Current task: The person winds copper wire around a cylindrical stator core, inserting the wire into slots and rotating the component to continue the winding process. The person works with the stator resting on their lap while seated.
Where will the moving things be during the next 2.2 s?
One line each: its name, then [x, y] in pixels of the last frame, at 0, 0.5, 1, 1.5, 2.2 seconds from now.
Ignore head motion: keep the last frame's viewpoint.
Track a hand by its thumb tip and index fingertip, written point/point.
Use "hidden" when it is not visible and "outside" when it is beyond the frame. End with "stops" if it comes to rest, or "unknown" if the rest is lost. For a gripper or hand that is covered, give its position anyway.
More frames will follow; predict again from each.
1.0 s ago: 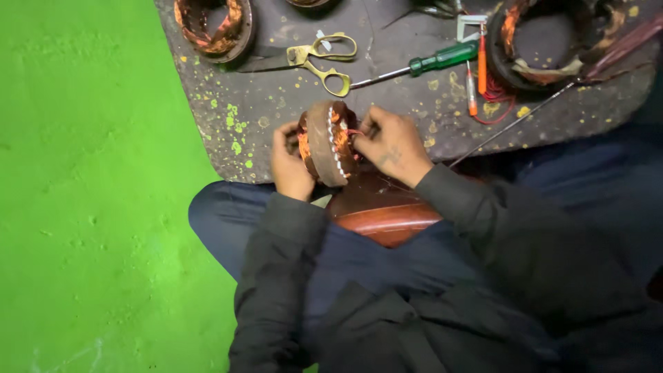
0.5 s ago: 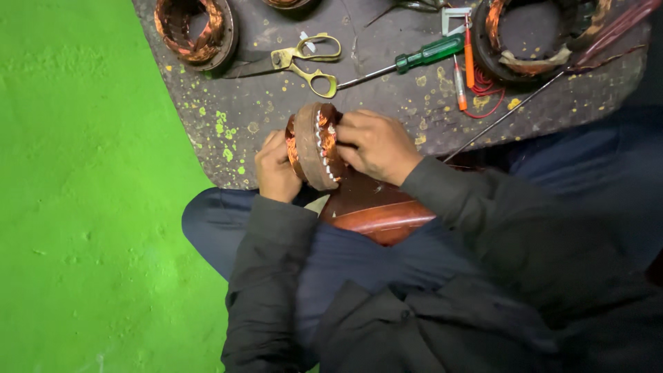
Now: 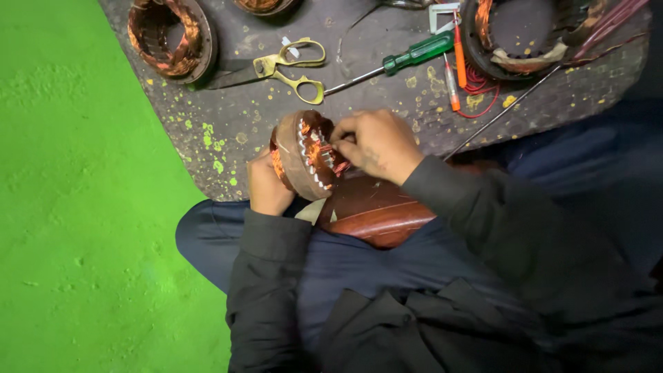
left hand: [302, 159]/[299, 146] [300, 157]/[292, 140] [301, 156]/[295, 143] [298, 154]/[292, 137] [301, 152]/[292, 134]

